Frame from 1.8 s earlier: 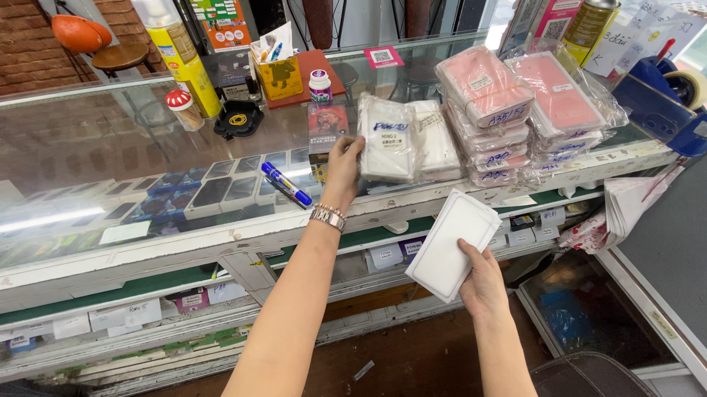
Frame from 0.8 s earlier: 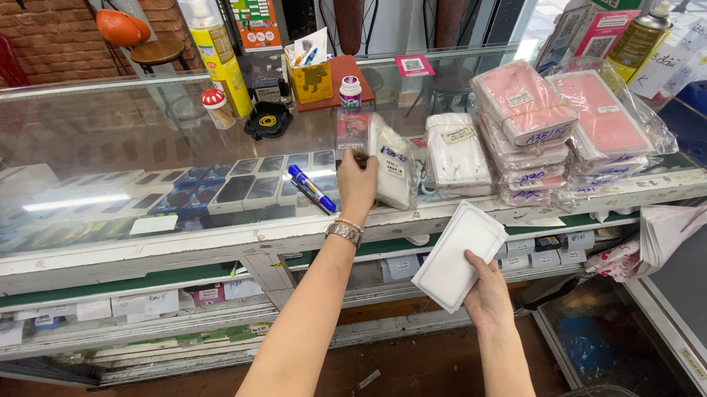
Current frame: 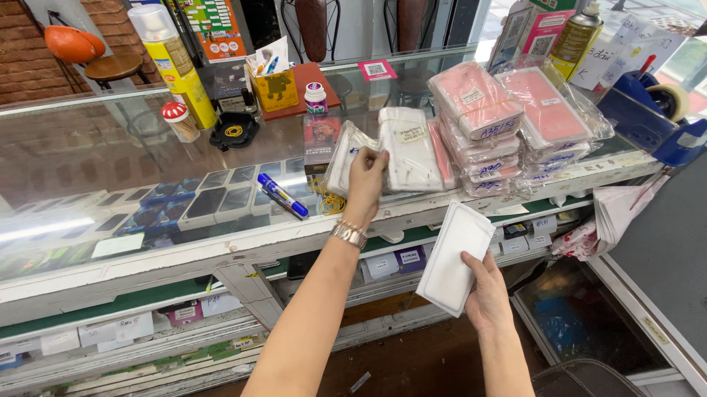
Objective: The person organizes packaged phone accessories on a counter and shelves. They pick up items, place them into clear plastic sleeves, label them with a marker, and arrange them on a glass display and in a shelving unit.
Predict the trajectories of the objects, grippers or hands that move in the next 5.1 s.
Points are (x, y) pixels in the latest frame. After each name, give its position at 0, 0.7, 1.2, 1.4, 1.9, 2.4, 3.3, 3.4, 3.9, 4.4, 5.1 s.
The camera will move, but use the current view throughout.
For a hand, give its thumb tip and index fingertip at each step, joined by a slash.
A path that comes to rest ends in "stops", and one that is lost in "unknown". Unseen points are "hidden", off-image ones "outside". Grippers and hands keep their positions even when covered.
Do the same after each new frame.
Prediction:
stack of white screen protector sheets: (455, 259) (360, 274) (301, 326) outside outside outside stops
clear plastic bag of white protectors: (407, 149) (315, 266) (259, 316) outside outside outside outside outside outside outside outside
left hand: (387, 152)/(386, 158) (322, 287)/(334, 285) (200, 359)/(225, 342) outside/(165, 396) outside outside outside outside outside outside outside
right hand: (464, 256)/(471, 237) (346, 245)/(345, 238) (264, 303)/(266, 293) (190, 386)/(194, 372) outside outside outside outside outside outside outside

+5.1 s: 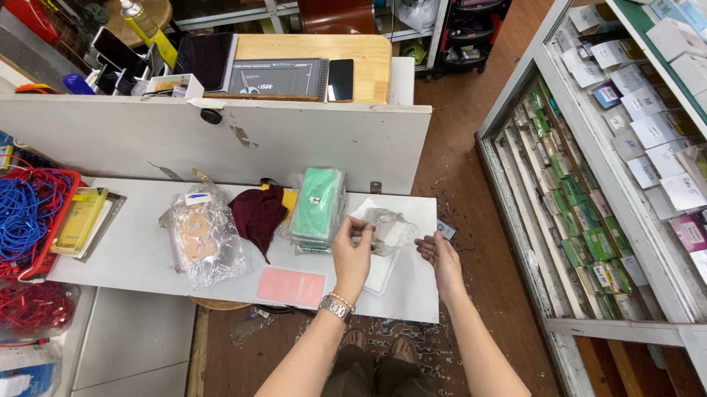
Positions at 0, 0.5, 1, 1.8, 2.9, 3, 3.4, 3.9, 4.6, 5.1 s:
stack of white screen protector sheets: (381, 268) (376, 260) (390, 273) (418, 243) hidden hidden hidden hidden hidden hidden
clear plastic bag of white protectors: (382, 232) (349, 221) (341, 222) (357, 219) (353, 230) (354, 228) (365, 224) (394, 219) (402, 237) (404, 244)
left hand: (370, 227)/(367, 230) (325, 208)/(324, 210) (318, 205)/(319, 206) (344, 199)/(341, 203) (354, 208)/(351, 212) (353, 206)/(351, 209) (352, 204)/(352, 207) (338, 147)/(362, 145) (392, 199)/(386, 175) (383, 197)/(385, 178)
right hand: (434, 237)/(424, 240) (389, 263)/(397, 230) (400, 285)/(392, 250) (428, 256)/(430, 242) (393, 213)/(384, 203) (374, 223)/(364, 215) (415, 218)/(417, 185) (394, 211)/(395, 184) (421, 171)/(420, 166) (416, 215)/(409, 205)

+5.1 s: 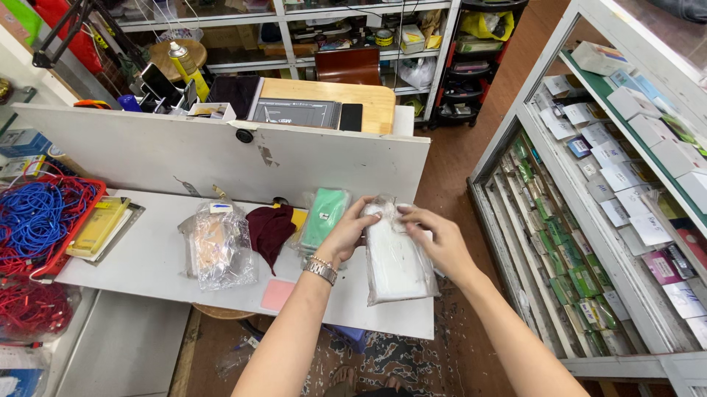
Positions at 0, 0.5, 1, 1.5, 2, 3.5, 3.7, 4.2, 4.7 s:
clear plastic bag of white protectors: (398, 255) (407, 257) (401, 253) (408, 261) (458, 258) outside outside outside hidden
left hand: (379, 216)/(381, 199) (382, 219)/(389, 204) (411, 244)/(408, 230) (414, 256)/(418, 238) (466, 254)/(467, 238) outside outside outside (663, 333)/(681, 338)
right hand: (408, 228)/(402, 220) (410, 238)/(409, 227) (457, 232)/(448, 209) (428, 266)/(433, 253) (509, 275)/(496, 271) outside outside outside outside

